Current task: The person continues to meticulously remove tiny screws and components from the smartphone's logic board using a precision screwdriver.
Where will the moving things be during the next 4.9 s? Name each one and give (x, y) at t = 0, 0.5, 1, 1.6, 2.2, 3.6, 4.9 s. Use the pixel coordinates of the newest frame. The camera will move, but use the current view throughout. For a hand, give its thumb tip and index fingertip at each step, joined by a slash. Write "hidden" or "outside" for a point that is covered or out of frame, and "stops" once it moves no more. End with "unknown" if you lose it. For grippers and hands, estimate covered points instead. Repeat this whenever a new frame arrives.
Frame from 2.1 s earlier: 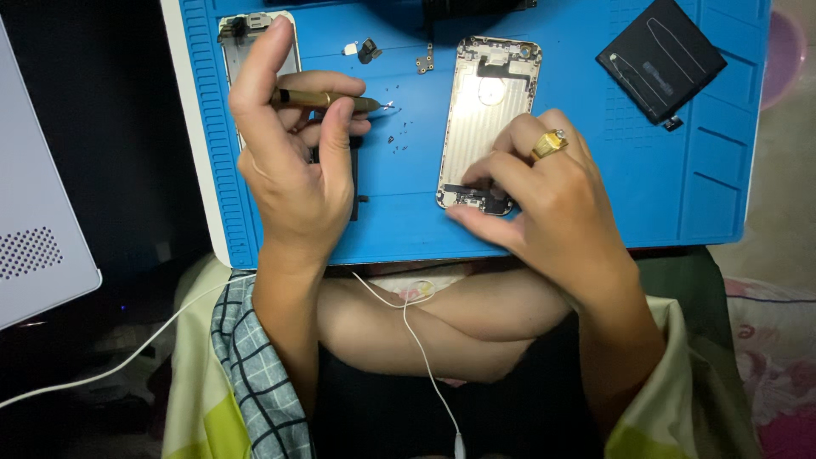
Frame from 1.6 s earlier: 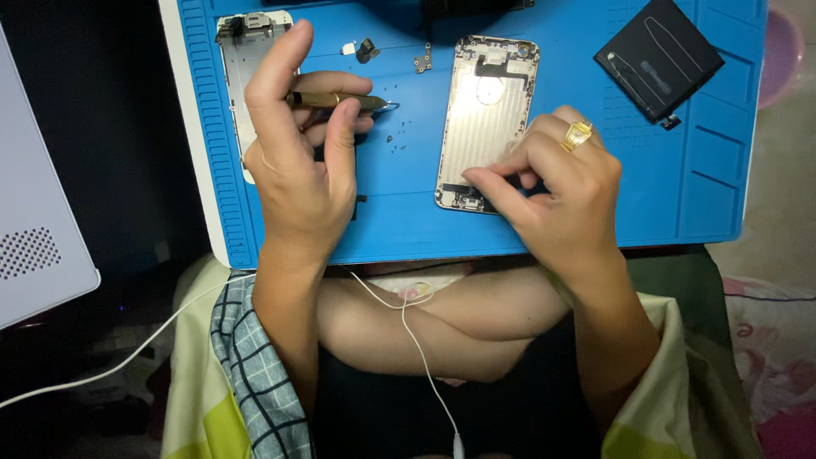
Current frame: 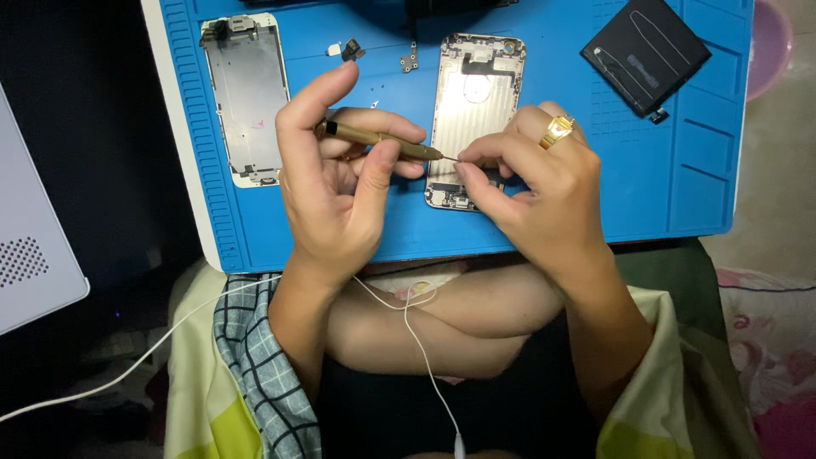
brass precision screwdriver: (383, 140) (388, 146) (375, 165) hidden hidden hidden (327, 101)
left hand: (390, 140)/(348, 75) (396, 144)/(354, 83) (400, 176)/(341, 123) (431, 185)/(404, 154) (448, 194)/(449, 170) (436, 191)/(458, 175) (342, 110)/(274, 59)
right hand: (462, 152)/(469, 163) (458, 153)/(470, 163) (456, 162)/(459, 160) (441, 175)/(456, 184) (445, 178)/(458, 182) (448, 175)/(463, 178) (456, 156)/(465, 170)

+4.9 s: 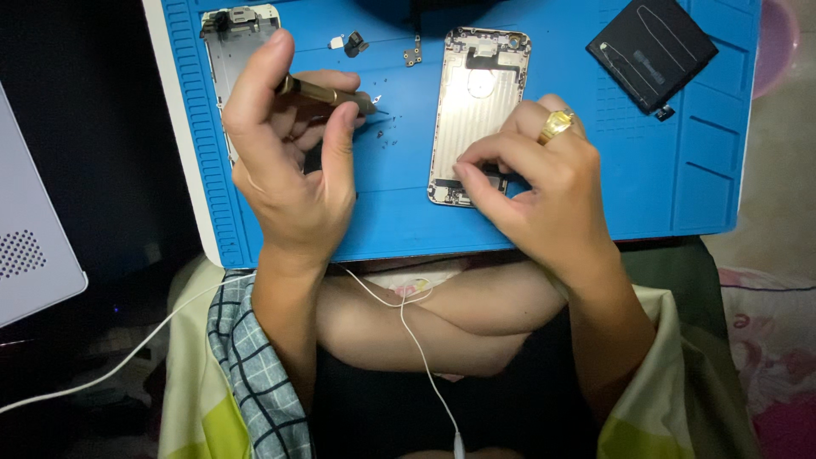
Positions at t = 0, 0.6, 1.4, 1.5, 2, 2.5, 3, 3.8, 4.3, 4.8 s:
brass precision screwdriver: (330, 94) (297, 81) (319, 108) (320, 108) (315, 113) (330, 108) (401, 160) (398, 172) (401, 173) (398, 179)
tiny black phone component: (380, 134) (380, 134) hidden hidden hidden hidden hidden (461, 196) stops
left hand: (346, 104)/(277, 51) (295, 113)/(326, 67) (375, 132)/(369, 125) (370, 130)/(356, 127) (370, 130)/(363, 126) (374, 126)/(362, 128) (449, 174)/(431, 177) (456, 192)/(435, 185) (456, 198)/(443, 186) (452, 198)/(441, 182)
right hand: (459, 152)/(469, 166) (476, 140)/(482, 158) (477, 139)/(480, 158) (477, 138)/(480, 157) (474, 139)/(480, 157) (476, 140)/(479, 158) (454, 180)/(451, 179) (461, 184)/(465, 190) (465, 180)/(471, 193) (466, 185)/(473, 191)

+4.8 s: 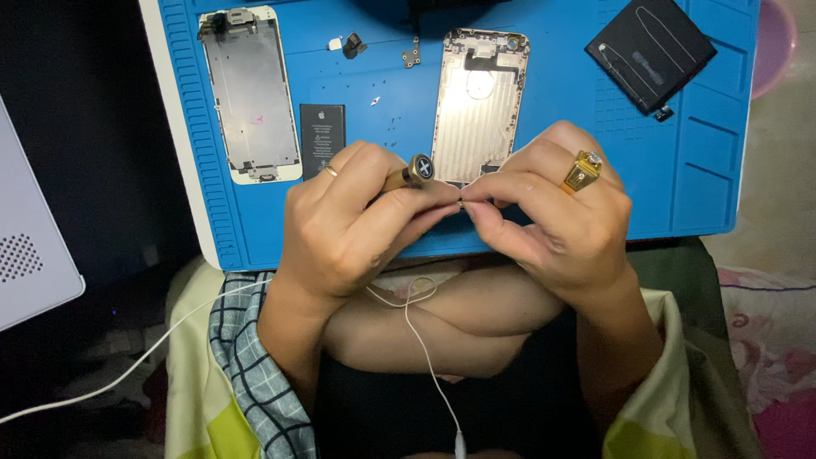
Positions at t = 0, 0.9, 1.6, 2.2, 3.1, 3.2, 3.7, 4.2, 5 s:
brass precision screwdriver: (396, 181) (361, 165) (402, 171) (406, 169) (400, 169) (397, 168) (306, 124) (324, 112) (375, 144)
left hand: (451, 199)/(440, 183) (432, 184)/(417, 175) (450, 222)/(424, 193) (447, 212)/(409, 198) (440, 213)/(420, 196) (439, 206)/(422, 192) (315, 109)/(225, 48) (332, 99)/(274, 39) (375, 137)/(329, 67)
right hand: (465, 187)/(472, 193) (457, 189)/(468, 192) (458, 205)/(473, 203) (441, 190)/(471, 198) (473, 199)/(479, 184) (467, 215)/(476, 187) (453, 193)/(456, 186) (443, 160)/(449, 161) (441, 156)/(459, 154)

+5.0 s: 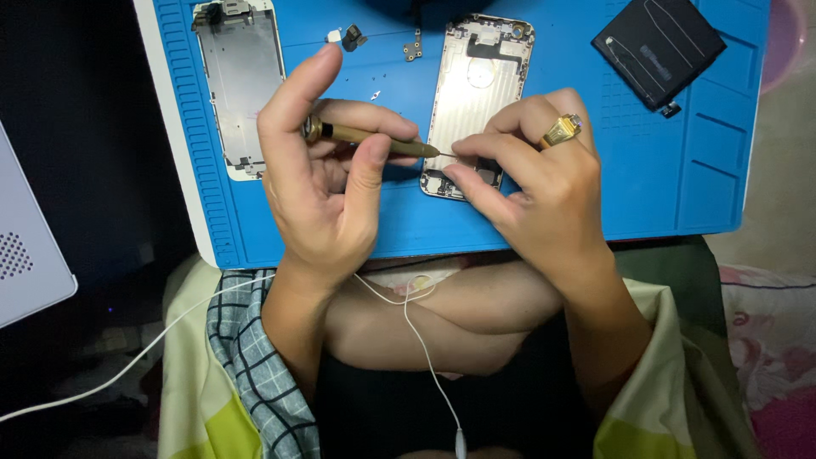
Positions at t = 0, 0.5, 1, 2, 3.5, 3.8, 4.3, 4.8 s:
brass precision screwdriver: (376, 140) (377, 142) (383, 178) hidden hidden hidden hidden hidden
left hand: (377, 132)/(330, 59) (384, 136)/(338, 64) (415, 195)/(376, 151) (447, 189)/(431, 166) (445, 196)/(476, 178) (442, 192)/(476, 173) (440, 185)/(473, 175) (454, 202)/(476, 178)
right hand: (443, 152)/(462, 150) (454, 145)/(463, 157) (454, 188)/(466, 172) (442, 194)/(459, 185) (448, 188)/(469, 186) stops

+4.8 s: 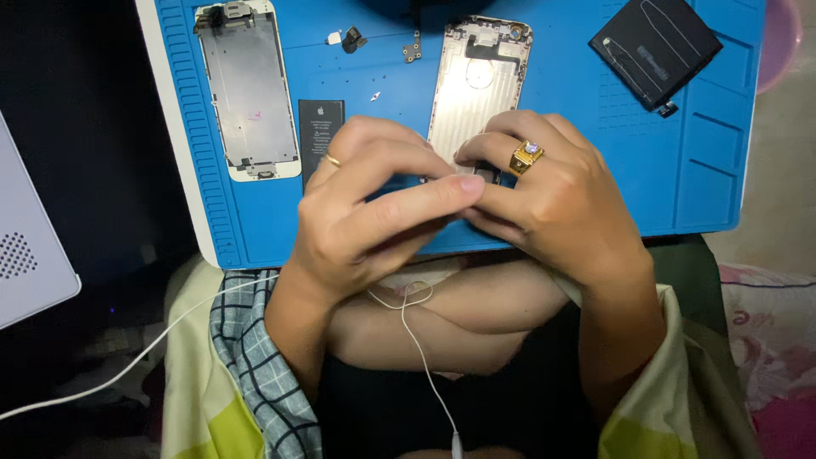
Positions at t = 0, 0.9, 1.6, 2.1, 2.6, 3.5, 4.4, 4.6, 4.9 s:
brass precision screwdriver: hidden hidden hidden (405, 140) (538, 277) (489, 232) (373, 134) (341, 114) (335, 107)
left hand: (453, 202)/(474, 178) (439, 195)/(478, 194) (450, 195)/(484, 185) (392, 205)/(460, 187) (502, 291)/(514, 334) (468, 261)/(511, 289) (397, 159)/(372, 86) (368, 133)/(285, 49) (357, 110)/(287, 53)
right hand: (447, 190)/(472, 189) (448, 194)/(466, 170) (448, 191)/(470, 175) (443, 294)/(455, 285) outside (508, 450)/(474, 445) (612, 107)/(572, 146) (605, 110)/(569, 149) (600, 107)/(563, 148)

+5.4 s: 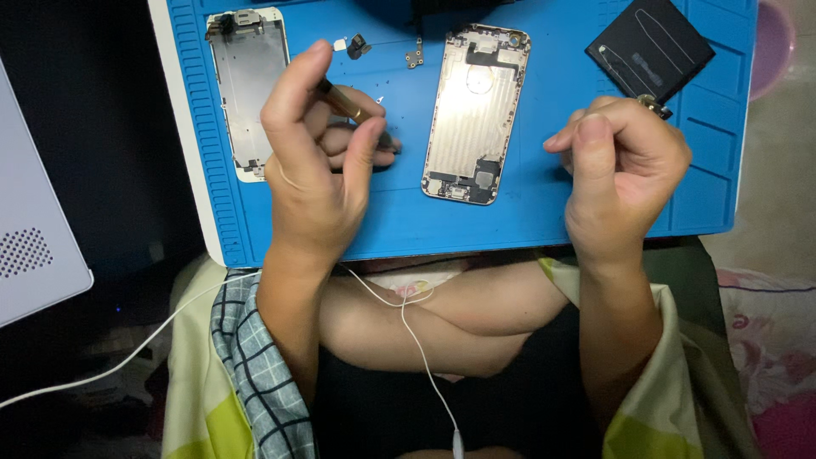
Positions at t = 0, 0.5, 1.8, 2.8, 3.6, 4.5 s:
brass precision screwdriver: (356, 113) (347, 112) (384, 145) (392, 151) (401, 164) hidden
left hand: (374, 122)/(314, 56) (364, 117)/(306, 61) (400, 149)/(325, 103) (410, 159)/(339, 117) (428, 180)/(377, 138) (446, 178)/(431, 154)
right hand: (592, 114)/(560, 149) (589, 113)/(556, 152) (443, 169)/(459, 157) (451, 158)/(464, 174) (484, 156)/(458, 167) (486, 160)/(454, 172)

